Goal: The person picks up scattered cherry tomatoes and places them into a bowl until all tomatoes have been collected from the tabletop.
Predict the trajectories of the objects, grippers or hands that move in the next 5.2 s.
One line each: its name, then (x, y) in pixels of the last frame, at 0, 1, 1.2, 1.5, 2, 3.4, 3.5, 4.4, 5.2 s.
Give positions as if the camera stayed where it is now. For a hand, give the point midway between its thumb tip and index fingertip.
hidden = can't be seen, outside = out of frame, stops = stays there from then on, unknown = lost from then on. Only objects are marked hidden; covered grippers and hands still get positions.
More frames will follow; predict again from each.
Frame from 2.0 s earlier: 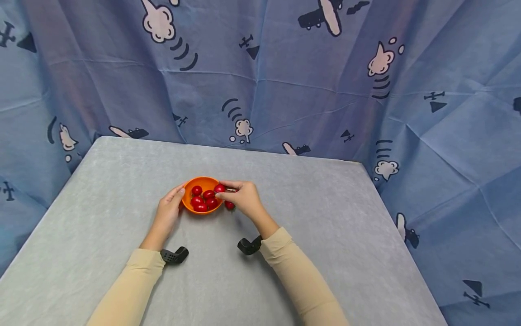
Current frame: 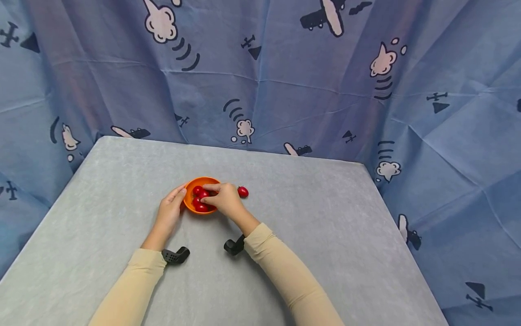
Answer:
red cherry tomato: (243, 192) (243, 192) (243, 192) (243, 192) (242, 192) (241, 185) (240, 184) (226, 177) (213, 180)
right hand: (211, 193) (250, 181) (253, 183) (254, 184) (252, 187) (250, 182) (248, 182) (234, 175) (221, 179)

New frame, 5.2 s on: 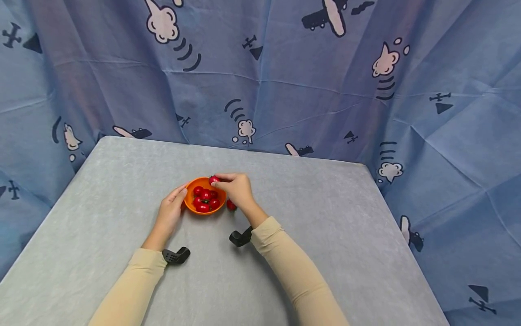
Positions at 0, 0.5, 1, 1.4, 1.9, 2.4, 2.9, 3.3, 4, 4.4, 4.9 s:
red cherry tomato: (214, 180) (211, 182) (209, 183) stops
right hand: (222, 179) (219, 180) (216, 182) (215, 183) (213, 183) (214, 183) (236, 171) (244, 176) (242, 189) stops

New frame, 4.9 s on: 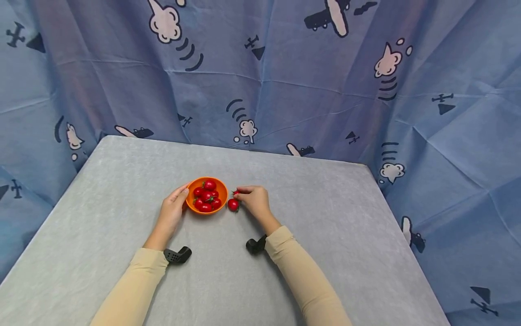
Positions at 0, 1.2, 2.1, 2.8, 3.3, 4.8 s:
small red cherry tomato: (237, 194) (227, 183) (217, 189) (218, 191) stops
right hand: (244, 192) (234, 181) (220, 185) (221, 185) (242, 182) (239, 201)

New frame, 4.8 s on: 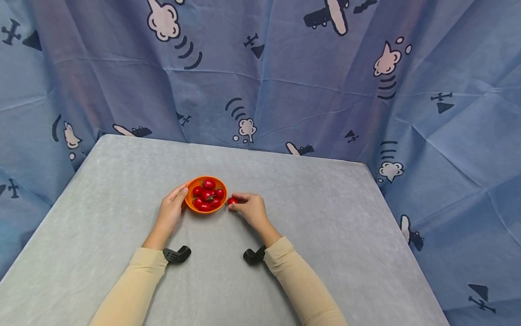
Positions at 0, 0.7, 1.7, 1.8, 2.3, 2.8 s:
round red cherry tomato: (233, 203) (238, 194) (216, 190) (213, 190) (202, 194) (198, 195)
right hand: (239, 200) (245, 193) (222, 189) (220, 189) (209, 192) (204, 194)

